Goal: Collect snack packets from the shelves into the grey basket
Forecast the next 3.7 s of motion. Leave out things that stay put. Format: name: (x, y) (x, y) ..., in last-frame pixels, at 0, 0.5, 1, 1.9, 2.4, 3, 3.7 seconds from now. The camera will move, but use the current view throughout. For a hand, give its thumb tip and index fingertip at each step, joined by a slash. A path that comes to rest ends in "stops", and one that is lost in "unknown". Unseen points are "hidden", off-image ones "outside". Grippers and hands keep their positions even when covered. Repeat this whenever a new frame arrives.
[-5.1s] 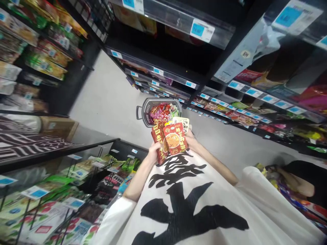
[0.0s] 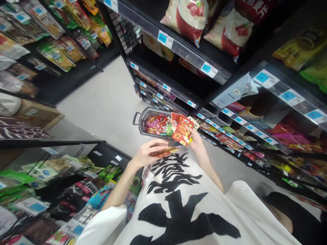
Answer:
dark red snack packets with yellow lettering: (166, 148) (175, 158) (172, 160) (148, 127) (160, 160) (165, 165) (169, 164)
red and white snack packet: (178, 122) hidden hidden (160, 149) (169, 141) (178, 133) (210, 136)
cream snack packet with black lettering: (193, 124) (175, 137) (172, 142) (174, 144) (186, 132) (190, 135) (223, 147)
yellow snack packet: hidden hidden hidden (178, 160) (189, 145) (189, 149) (211, 158)
left hand: (164, 153)/(168, 147) (176, 159)/(181, 154) (167, 164)/(179, 159) (147, 125)/(142, 120) (161, 159)/(168, 147) (167, 176)/(173, 168) (167, 172)/(177, 162)
right hand: (184, 126)/(185, 124) (173, 148)/(174, 141) (170, 149)/(173, 142) (171, 142)/(170, 138) (184, 131)/(186, 126) (188, 134)/(193, 130) (221, 147)/(230, 147)

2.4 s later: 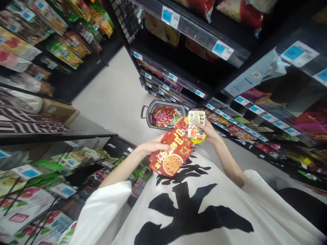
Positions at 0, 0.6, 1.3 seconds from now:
dark red snack packets with yellow lettering: (171, 153) (176, 158) (180, 157)
red and white snack packet: (178, 134) (187, 126) (223, 128)
cream snack packet with black lettering: (196, 125) (200, 127) (238, 139)
yellow snack packet: (199, 138) (200, 142) (224, 151)
left hand: (172, 152)/(178, 140) (179, 169)/(185, 161) (179, 165)/(188, 155)
right hand: (194, 123)/(196, 118) (199, 126)/(203, 121) (236, 139)/(246, 139)

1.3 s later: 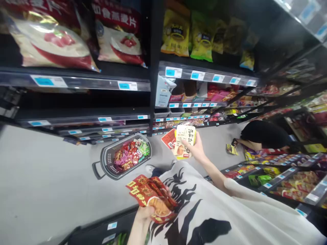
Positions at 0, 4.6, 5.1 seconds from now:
dark red snack packets with yellow lettering: (152, 197) (229, 96) (229, 96)
red and white snack packet: (170, 140) (231, 129) (234, 127)
cream snack packet with black lettering: (184, 140) (236, 134) (239, 133)
yellow snack packet: (183, 156) (240, 137) (243, 135)
right hand: (182, 142)/(189, 135) (236, 132)/(237, 136) (240, 129)/(239, 134)

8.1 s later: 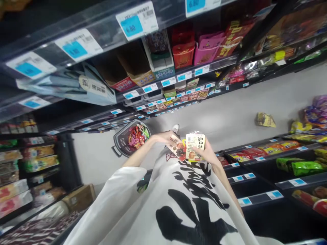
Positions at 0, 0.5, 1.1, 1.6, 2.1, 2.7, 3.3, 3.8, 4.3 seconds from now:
cream snack packet with black lettering: (195, 146) (199, 147) (193, 154) (191, 160) (197, 155) (192, 141) (197, 166) (183, 179) (179, 174)
yellow snack packet: (192, 160) (188, 154) (183, 159) (184, 159) (185, 159) (191, 151) (211, 158) (182, 152) (180, 147)
reddish-brown snack packet: hidden hidden hidden hidden hidden (205, 135) (210, 148) (170, 144) (142, 121)
left hand: (176, 148)/(179, 145) (154, 109)/(157, 107) (156, 108)/(159, 107) (158, 108)/(159, 107) (163, 109)/(162, 106) (189, 142)/(187, 139) (189, 157)/(184, 157) (172, 154)/(177, 149) (146, 122)/(147, 122)
right hand: (193, 148)/(196, 138) (196, 144)/(204, 145) (190, 151)/(198, 154) (188, 156)/(194, 161) (196, 151)/(201, 156) (195, 140)/(198, 141) (210, 147)/(213, 150) (175, 151)/(181, 150) (177, 146)/(184, 148)

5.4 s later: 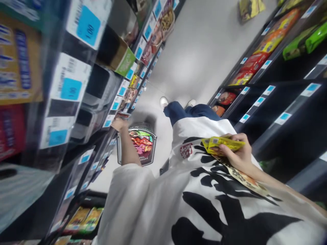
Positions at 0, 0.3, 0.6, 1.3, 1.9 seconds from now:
cream snack packet with black lettering: (246, 180) (272, 188) outside outside outside
yellow snack packet: (223, 145) (240, 143) (257, 140) (280, 100) outside
left hand: (134, 111)/(131, 117) (168, 143)/(171, 139) outside outside outside
right hand: (219, 145)/(230, 142) (237, 141)/(248, 131) (256, 144)/(261, 123) (294, 96)/(277, 87) outside/(307, 96)

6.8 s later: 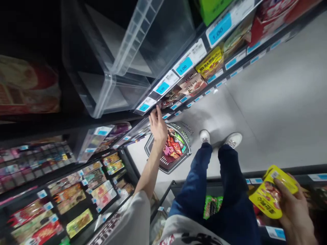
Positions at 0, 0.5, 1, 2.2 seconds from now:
yellow snack packet: (273, 191) (263, 190) (265, 192) hidden
right hand: (270, 180)/(283, 173) (270, 180)/(280, 176) (278, 184)/(286, 178) unknown

